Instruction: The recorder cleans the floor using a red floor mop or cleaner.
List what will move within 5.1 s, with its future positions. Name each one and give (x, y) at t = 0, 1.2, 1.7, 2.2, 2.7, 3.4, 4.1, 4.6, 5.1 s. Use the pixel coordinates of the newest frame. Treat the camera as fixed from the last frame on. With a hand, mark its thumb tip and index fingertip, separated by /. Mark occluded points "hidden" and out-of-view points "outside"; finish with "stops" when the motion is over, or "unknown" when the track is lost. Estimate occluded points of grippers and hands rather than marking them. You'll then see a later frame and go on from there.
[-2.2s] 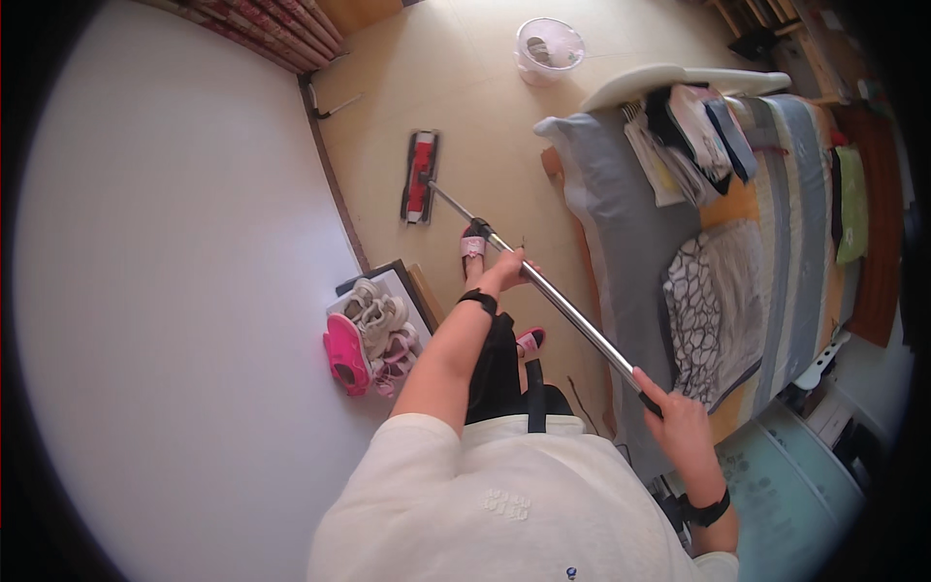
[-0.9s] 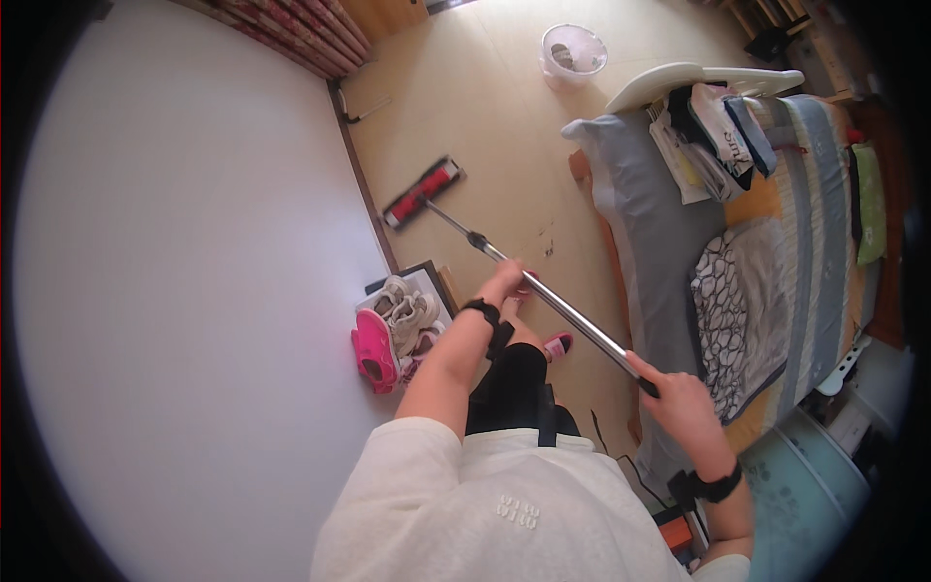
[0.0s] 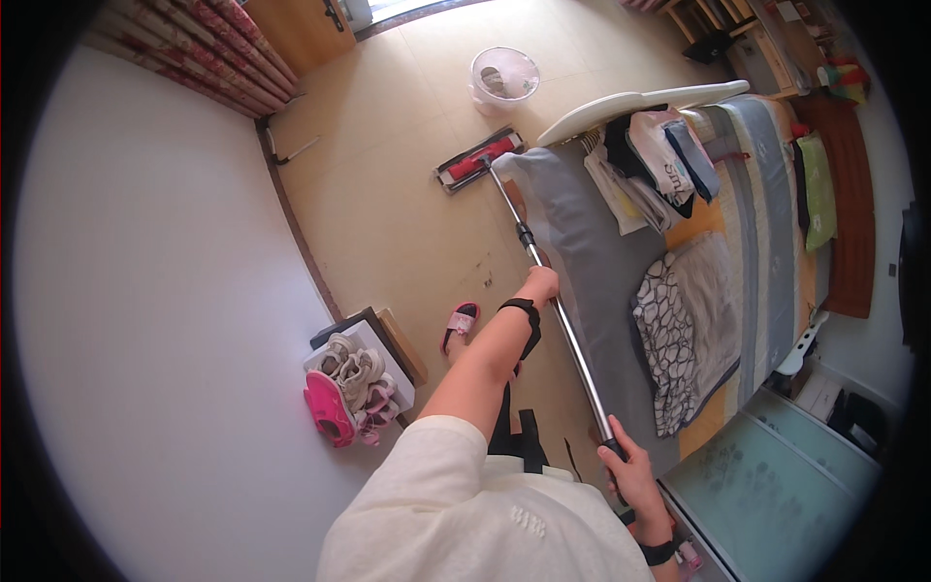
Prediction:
red flat mop with metal handle: (525, 236) (524, 391) (527, 406) (560, 392) (575, 470) (576, 463) (581, 463) (586, 515) (582, 505)
left hand: (543, 292)/(539, 289) (530, 424)/(528, 416) (537, 431)/(533, 433) (539, 406)/(532, 408) (568, 483)/(559, 482) (573, 482)/(566, 480) (560, 455)/(553, 461) (572, 531)/(567, 529) (574, 518)/(569, 517)
right hand: (603, 453)/(611, 423) (578, 550)/(584, 529) (570, 557)/(573, 543) (566, 524)/(570, 510) (568, 564)/(570, 552) (597, 564)/(600, 553) (597, 549)/(595, 538) outside outside/(592, 580)

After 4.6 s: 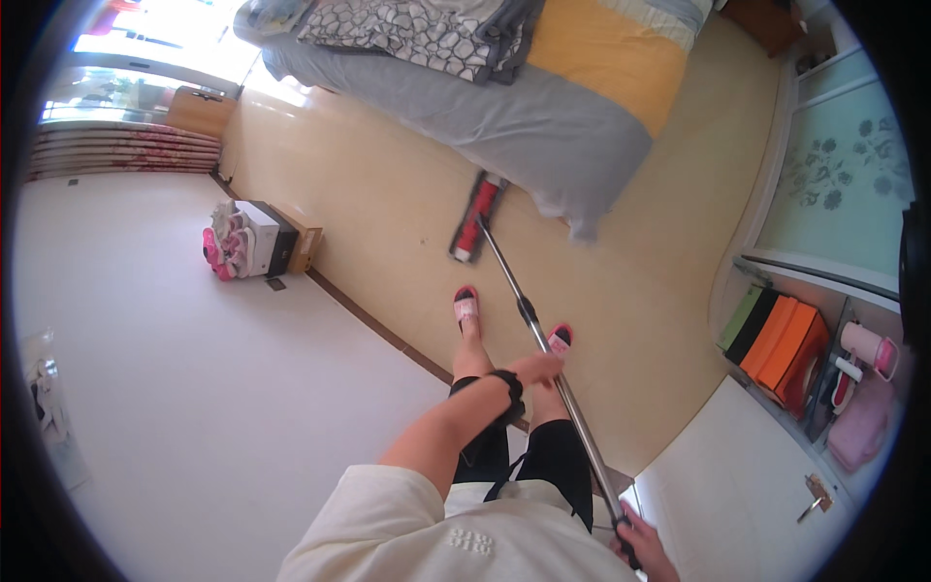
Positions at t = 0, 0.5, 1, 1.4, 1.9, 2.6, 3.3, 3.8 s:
red flat mop with metal handle: (527, 310) (490, 284) (349, 220) (355, 279) (326, 269) (320, 268) (361, 314) (504, 384)
left hand: (553, 372)/(548, 372) (534, 338)/(527, 339) (400, 244)/(402, 252) (411, 297)/(416, 303) (369, 293)/(371, 298) (355, 285)/(359, 292) (412, 339)/(412, 339) (545, 402)/(547, 407)
right hand: (618, 522)/(621, 497) (612, 487)/(601, 473) (450, 352)/(455, 342) (491, 383)/(492, 370) (428, 365)/(430, 357) (402, 342)/(406, 336) (477, 419)/(480, 404) (651, 501)/(651, 482)

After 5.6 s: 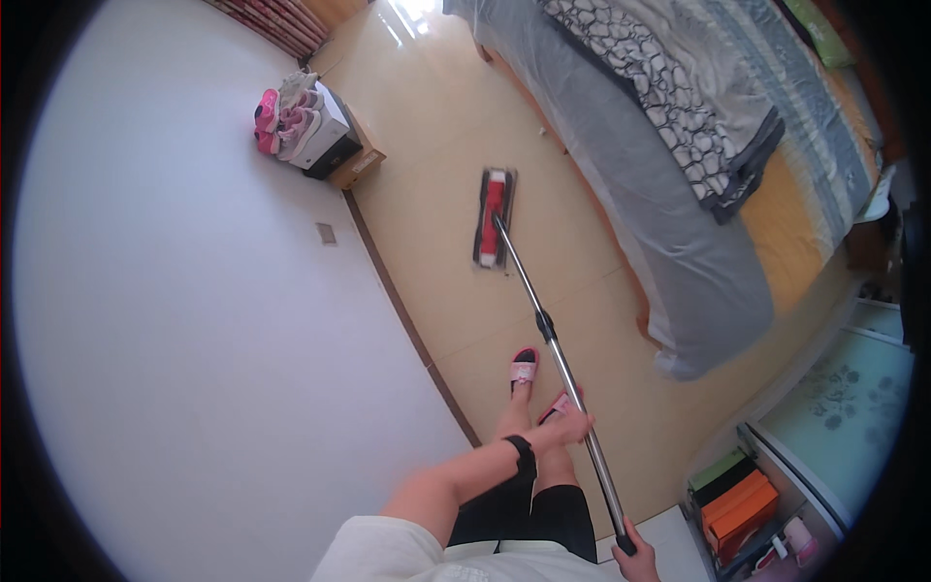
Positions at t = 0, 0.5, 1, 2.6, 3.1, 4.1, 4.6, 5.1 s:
red flat mop with metal handle: (545, 326) (513, 254) (395, 113) (584, 385) (606, 339) (601, 490) (594, 365) (576, 450)
left hand: (588, 413)/(582, 414) (583, 319)/(584, 333) (447, 160)/(450, 170) (586, 451)/(570, 443) (607, 403)/(592, 408) (592, 539)/(588, 539) (603, 395)/(593, 401) (597, 464)/(592, 465)
right hand: (617, 547)/(628, 524) (654, 466)/(654, 428) (497, 224)/(487, 192) outside/(603, 576) (609, 555)/(620, 528) outside (634, 528)/(630, 554) (650, 574)/(643, 559)

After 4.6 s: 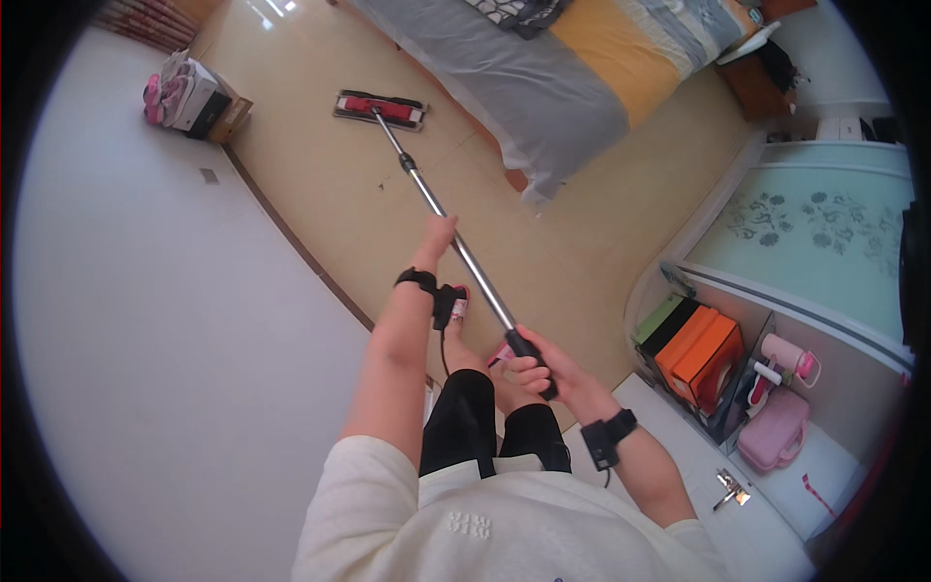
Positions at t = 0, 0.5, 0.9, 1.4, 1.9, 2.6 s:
red flat mop with metal handle: (409, 163) (434, 267) (560, 366) (424, 296) (393, 286) (552, 399)
left hand: (454, 218)/(450, 231) (486, 302)/(484, 309) (607, 404)/(599, 408) (478, 320)/(473, 327) (444, 323)/(438, 319) (604, 387)/(603, 397)
right hand: (524, 326)/(536, 360) (594, 403)/(578, 389) (672, 472)/(662, 463) (594, 414)/(615, 438) (540, 413)/(532, 415) (706, 470)/(698, 456)

